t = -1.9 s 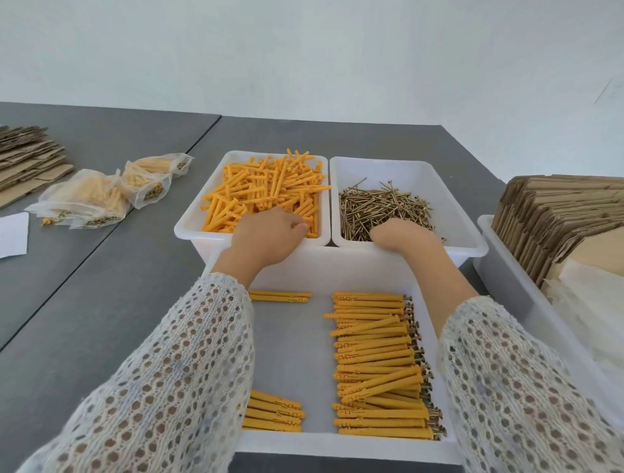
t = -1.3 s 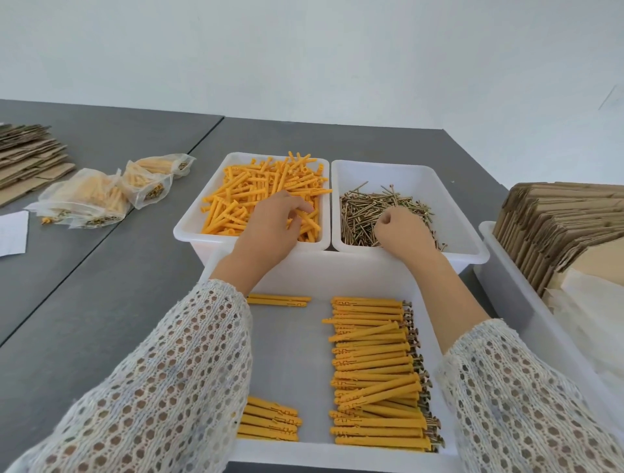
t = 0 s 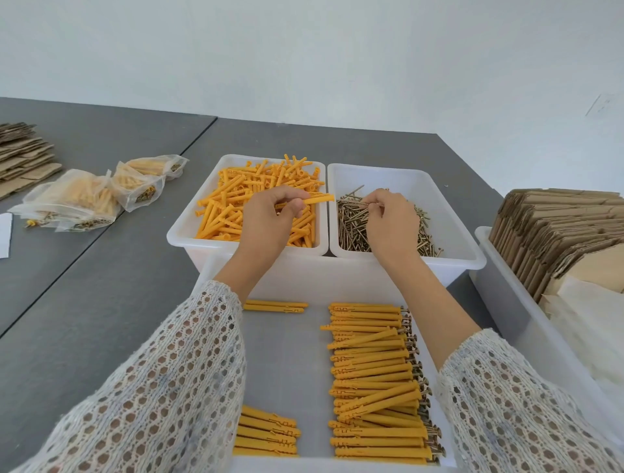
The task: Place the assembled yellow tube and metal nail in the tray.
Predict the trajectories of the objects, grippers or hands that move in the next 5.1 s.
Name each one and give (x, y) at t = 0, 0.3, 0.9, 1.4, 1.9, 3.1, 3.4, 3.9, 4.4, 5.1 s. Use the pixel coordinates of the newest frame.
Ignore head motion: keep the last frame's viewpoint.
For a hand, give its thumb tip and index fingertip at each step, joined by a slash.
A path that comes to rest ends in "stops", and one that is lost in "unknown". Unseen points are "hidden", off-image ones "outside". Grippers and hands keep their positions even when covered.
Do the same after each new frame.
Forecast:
yellow plastic tube: (307, 200) (312, 205) (304, 200) (314, 207) (316, 206) (249, 295) (247, 311) (237, 309) (268, 309) (268, 309)
metal nail: (365, 203) (354, 203) (360, 198) (336, 203) (345, 203) (238, 266) (235, 304) hidden hidden hidden
left hand: (296, 200)/(309, 196) (300, 202)/(313, 200) (290, 197)/(304, 197) (300, 202)/(312, 203) (299, 202)/(312, 202) (262, 177)/(272, 177) (260, 176)/(272, 176) (277, 187)/(286, 183) (295, 223)/(293, 211) (295, 226)/(296, 235)
right hand: (377, 204)/(361, 203) (369, 200)/(355, 198) (378, 196)/(365, 197) (349, 202)/(339, 205) (355, 203)/(350, 211) (239, 280)/(252, 286) (254, 310)/(261, 305) (253, 303)/(239, 283) (336, 201)/(337, 220) (352, 244)/(357, 255)

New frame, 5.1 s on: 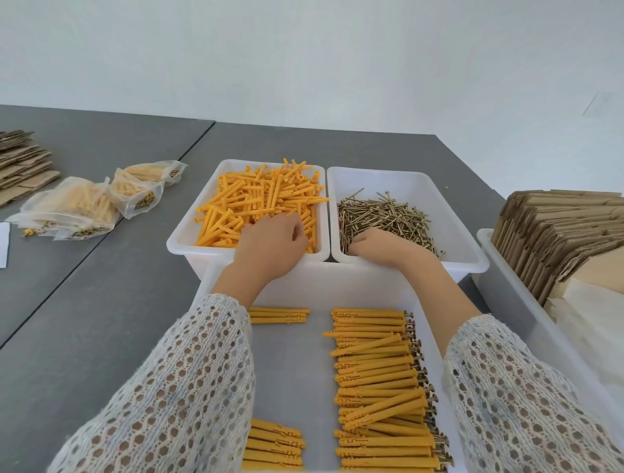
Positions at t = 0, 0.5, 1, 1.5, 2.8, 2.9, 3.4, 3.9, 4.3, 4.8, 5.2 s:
yellow plastic tube: hidden hidden (291, 222) (294, 223) (292, 352) (291, 360) (247, 328) (275, 326) stops
metal nail: hidden (370, 194) (340, 210) (339, 205) (260, 328) (254, 338) (233, 327) hidden hidden hidden hidden
yellow plastic tube: hidden hidden hidden hidden hidden hidden hidden hidden (306, 246) (313, 241) (267, 198)
left hand: (296, 232)/(297, 240) (291, 242)/(306, 250) (300, 227)/(309, 222) (303, 221)/(309, 217) (259, 172)/(282, 182) (260, 174)/(283, 182) (277, 187)/(290, 190) (289, 228)/(282, 207) (296, 228)/(292, 236) (302, 209)/(297, 219) (280, 193)/(273, 195)
right hand: (353, 248)/(358, 259) (369, 204)/(364, 218) (337, 208)/(337, 211) (356, 192)/(338, 203) (282, 346)/(305, 349) (279, 356)/(298, 351) (248, 320)/(251, 306) (337, 201)/(344, 218) (362, 251)/(376, 229) (386, 246)/(381, 243) (371, 252)/(376, 251)

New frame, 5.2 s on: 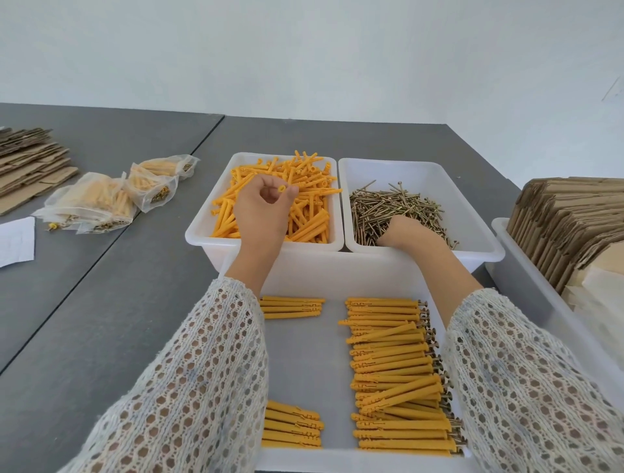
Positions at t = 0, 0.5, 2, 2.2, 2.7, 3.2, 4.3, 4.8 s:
yellow plastic tube: (282, 189) (319, 207) (324, 201) (322, 209) hidden hidden (323, 211) (321, 211)
metal nail: hidden hidden (362, 187) (354, 190) (350, 190) (358, 190) (349, 195) (347, 195)
left hand: (294, 184)/(287, 186) (326, 205)/(314, 229) (321, 201)/(318, 221) (321, 203)/(315, 225) (321, 204)/(318, 225) (323, 203)/(321, 222) (319, 205)/(318, 224) (319, 207)/(318, 224)
right hand: (384, 243)/(389, 241) (404, 216)/(398, 212) (374, 182)/(356, 187) (364, 182)/(348, 189) (356, 183)/(342, 191) (366, 186)/(351, 190) (343, 196)/(334, 200) (343, 198)/(333, 201)

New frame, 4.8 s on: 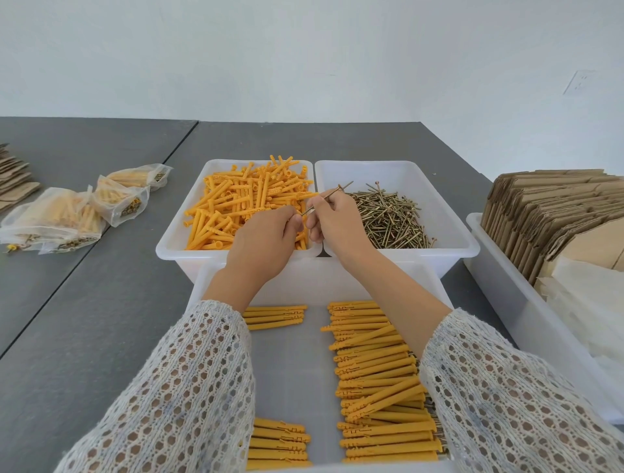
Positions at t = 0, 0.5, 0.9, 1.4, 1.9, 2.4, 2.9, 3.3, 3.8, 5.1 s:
yellow plastic tube: (297, 216) (296, 212) (295, 209) (294, 205) (288, 199) (263, 272) (241, 337) (272, 331) stops
metal nail: (322, 200) (321, 200) (319, 200) (311, 195) (285, 208) (254, 223) (229, 334) (232, 336) hidden hidden
left hand: (295, 212)/(295, 230) (294, 213)/(295, 231) (292, 212)/(294, 232) (295, 203)/(294, 216) (283, 188)/(296, 194) (239, 170)/(269, 182) (242, 176)/(267, 182) (251, 190)/(268, 190) (291, 228)/(285, 230) (299, 206)/(288, 218)
right hand: (318, 202)/(309, 206) (316, 201)/(309, 206) (315, 202)/(308, 207) (305, 190)/(308, 197) (289, 213)/(279, 221) (257, 255)/(253, 276) (248, 320)/(244, 313) (248, 261)/(276, 269) (351, 234)/(355, 234) (343, 180)/(333, 192)

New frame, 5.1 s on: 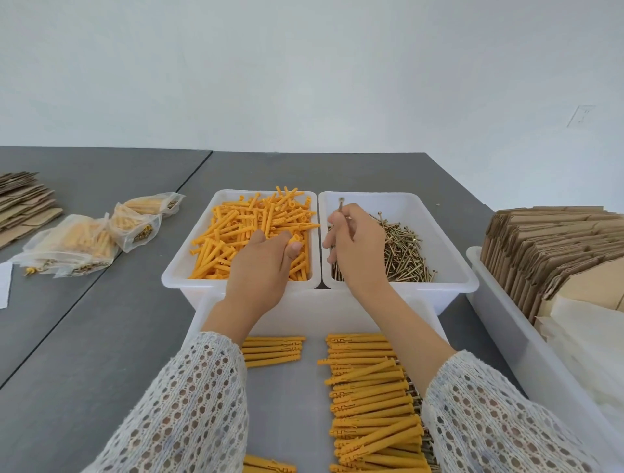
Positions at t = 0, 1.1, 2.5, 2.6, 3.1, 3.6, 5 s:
yellow plastic tube: (293, 240) (289, 233) (259, 418) (233, 403) (235, 372) (268, 370) (268, 370)
metal nail: (339, 215) (307, 239) hidden hidden (224, 372) hidden hidden
left hand: (298, 239)/(289, 249) (282, 221)/(288, 242) (235, 207)/(267, 212) (237, 207)/(268, 211) (243, 207)/(270, 213) (276, 236)/(284, 233) (296, 245)/(303, 242)
right hand: (341, 215)/(331, 226) (292, 236)/(293, 238) (252, 396)/(256, 390) (251, 391)/(255, 386) (258, 359)/(241, 338) (296, 258)/(306, 273) (348, 269)/(350, 272)

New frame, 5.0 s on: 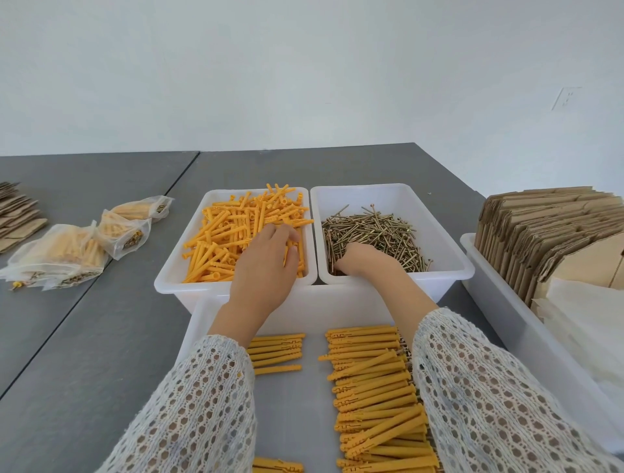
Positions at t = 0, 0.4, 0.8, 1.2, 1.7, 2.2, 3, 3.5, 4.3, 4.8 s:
yellow plastic tube: (287, 254) (287, 254) (288, 253) (287, 255) (288, 259) (288, 259) (290, 254) (298, 249) stops
metal nail: hidden hidden hidden hidden hidden hidden hidden (350, 220) (333, 212) (322, 216)
left hand: (290, 242)/(297, 238) (291, 244)/(299, 243) (292, 245)/(299, 243) (292, 245)/(300, 244) (295, 249)/(303, 253) (296, 250)/(304, 255) (296, 250)/(300, 252) (300, 250)/(303, 239) (298, 250)/(305, 244) (297, 249)/(302, 244)
right hand: (344, 263)/(346, 266) (357, 259)/(353, 261) (352, 235)/(354, 247) (357, 224)/(359, 240) (342, 253)/(350, 259) (334, 264)/(343, 263) (345, 251)/(352, 257) (351, 233)/(358, 241) (322, 222)/(318, 227) (310, 230)/(309, 234)

